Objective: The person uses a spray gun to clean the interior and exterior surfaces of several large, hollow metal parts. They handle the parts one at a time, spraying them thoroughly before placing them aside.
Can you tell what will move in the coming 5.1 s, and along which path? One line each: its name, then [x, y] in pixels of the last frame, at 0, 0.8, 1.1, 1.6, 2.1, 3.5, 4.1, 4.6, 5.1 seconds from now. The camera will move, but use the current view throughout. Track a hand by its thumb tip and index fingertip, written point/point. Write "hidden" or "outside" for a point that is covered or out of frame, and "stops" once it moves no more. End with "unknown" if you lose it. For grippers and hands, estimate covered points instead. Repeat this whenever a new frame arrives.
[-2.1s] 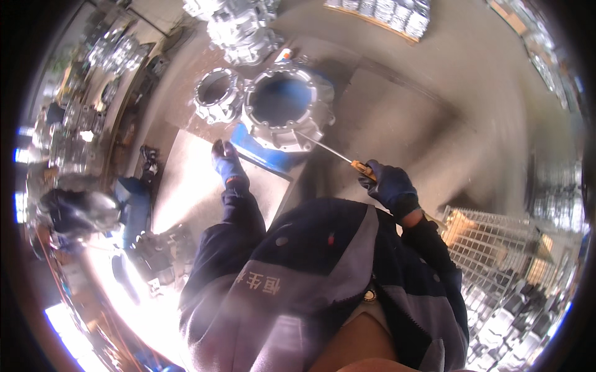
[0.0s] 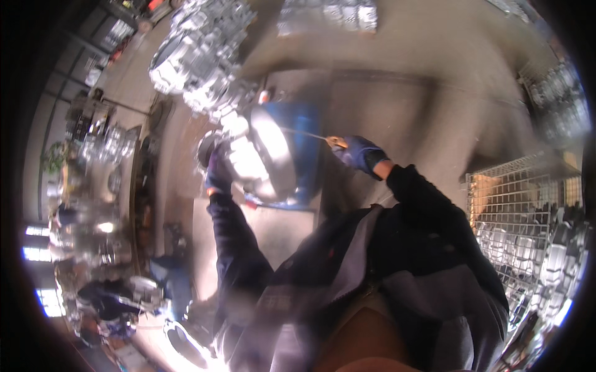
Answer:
orange air spray gun with long nozzle: [335, 142] [314, 124] [321, 141] [351, 166] [362, 182] [349, 148] [343, 139] [349, 137] [349, 135]
left hand: [231, 156]/[230, 146] [216, 129]/[215, 121] [230, 121]/[220, 117] [238, 105]/[235, 101] stops
right hand: [332, 149]/[333, 150] [315, 134]/[314, 134] [322, 150]/[317, 152] [357, 174]/[350, 171] [368, 202]/[353, 180] [345, 160]/[339, 155] [341, 152]/[331, 145] [351, 138]/[339, 142] [355, 136]/[346, 142]

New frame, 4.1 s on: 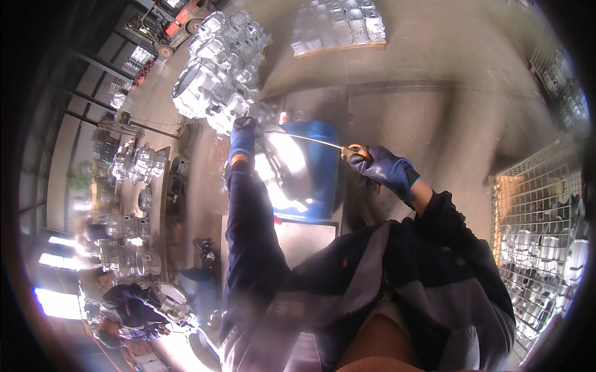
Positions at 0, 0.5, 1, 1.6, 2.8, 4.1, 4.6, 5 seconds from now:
orange air spray gun with long nozzle: [352, 152] [352, 148] [352, 146] [356, 147] [353, 135] [342, 133] [340, 135] [347, 142]
right hand: [350, 163]/[342, 158] [352, 149]/[344, 154] [356, 147]/[351, 153] [360, 147]/[354, 155] [350, 141]/[346, 144] [336, 132]/[335, 139] [340, 145]/[334, 142] [341, 148]/[337, 147]

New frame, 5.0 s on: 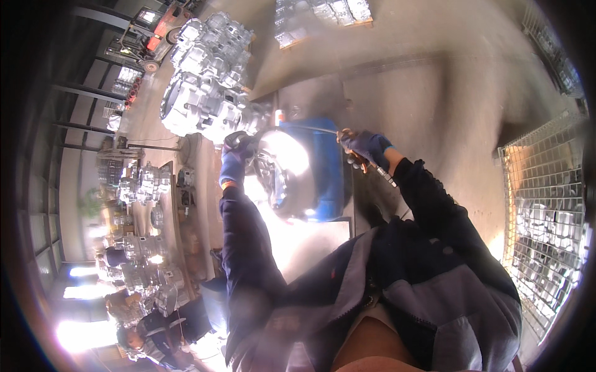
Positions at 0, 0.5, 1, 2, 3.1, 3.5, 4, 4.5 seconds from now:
orange air spray gun with long nozzle: [346, 138] [346, 146] [346, 149] [347, 155] [356, 170] [362, 176] [374, 193] [390, 210]
right hand: [341, 145]/[337, 144] [344, 143]/[343, 150] [346, 146]/[346, 152] [347, 155]/[346, 161] [352, 171]/[352, 170] [360, 179]/[359, 182] [371, 195]/[369, 195] [391, 219]/[383, 213]

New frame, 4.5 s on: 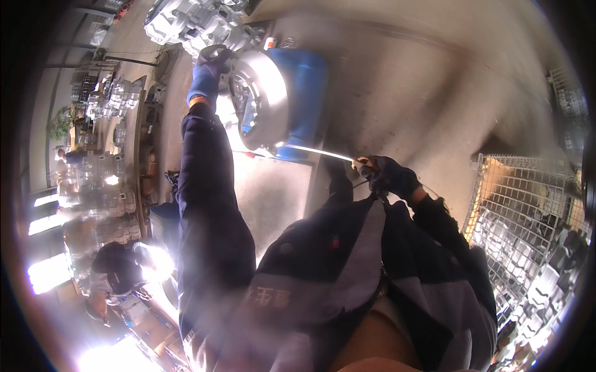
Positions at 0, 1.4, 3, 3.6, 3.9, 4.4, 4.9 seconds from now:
orange air spray gun with long nozzle: [362, 166] [341, 114] [321, 86] [324, 78] [320, 78] [318, 76] [330, 80]
left hand: [229, 52]/[225, 47] [225, 61]/[222, 56] [225, 65]/[222, 60] [218, 69]/[217, 64] [216, 70]/[214, 66] [218, 71]/[215, 67] [212, 70]/[212, 67]
right hand: [361, 175]/[354, 167] [341, 133]/[335, 124] [317, 90]/[317, 93] [320, 76]/[319, 81] [315, 82]/[313, 83] [313, 76]/[311, 80] [328, 95]/[323, 90]

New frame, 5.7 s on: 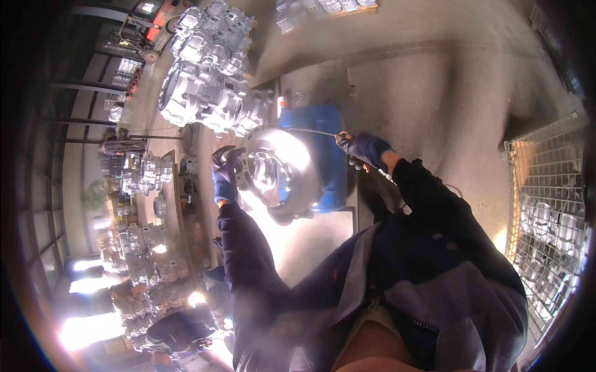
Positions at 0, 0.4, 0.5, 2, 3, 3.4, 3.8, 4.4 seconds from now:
orange air spray gun with long nozzle: [344, 139] [344, 137] [349, 142] [435, 152] [446, 163] [442, 141] [446, 136] [438, 133]
shallow round aluminum housing: [277, 174] [275, 176] [276, 176] [276, 187] [294, 174] [296, 168] [276, 178] [220, 162]
left hand: [232, 151]/[233, 148] [233, 153]/[233, 151] [233, 153]/[233, 151] [233, 218]/[237, 213] [321, 204]/[317, 208] [332, 169]/[329, 169] [303, 179]/[299, 183] [218, 170]/[217, 174]
right hand: [341, 144]/[338, 147] [344, 147]/[341, 146] [348, 150]/[345, 149] [435, 155]/[427, 156] [443, 161]/[440, 163] [439, 151]/[440, 148] [428, 143]/[430, 140] [433, 151]/[433, 145]

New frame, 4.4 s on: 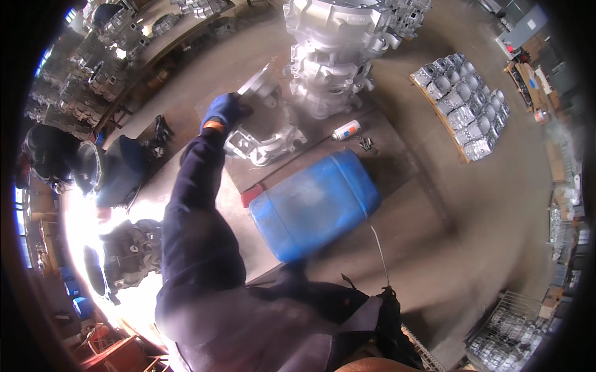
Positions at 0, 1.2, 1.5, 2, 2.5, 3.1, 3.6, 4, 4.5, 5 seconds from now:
orange air spray gun with long nozzle: [388, 292] [379, 282] [372, 292] [360, 296] [329, 294] [324, 312] [337, 344] [341, 354] [328, 308] [356, 304]
tall aluminum bell housing: [126, 258] [126, 258] [126, 258] [115, 253] [113, 260] [121, 260] [323, 187] [308, 187] [308, 194] [304, 213]
left hand: [251, 111]/[244, 107] [229, 257]/[225, 251] [175, 276]/[168, 271] [114, 255]/[104, 252] [122, 270]/[118, 273] [112, 267]/[112, 262] [294, 186]/[305, 180] [281, 218]/[276, 200] [277, 231]/[276, 224] [271, 239]/[265, 216]
right hand: [372, 295]/[377, 291] [370, 282]/[369, 282] [360, 280]/[361, 282] [347, 287]/[350, 294] [318, 282]/[317, 285] [318, 319]/[320, 308] [334, 346]/[333, 340] [334, 352]/[340, 346] [323, 317]/[333, 307] [347, 310]/[359, 307]

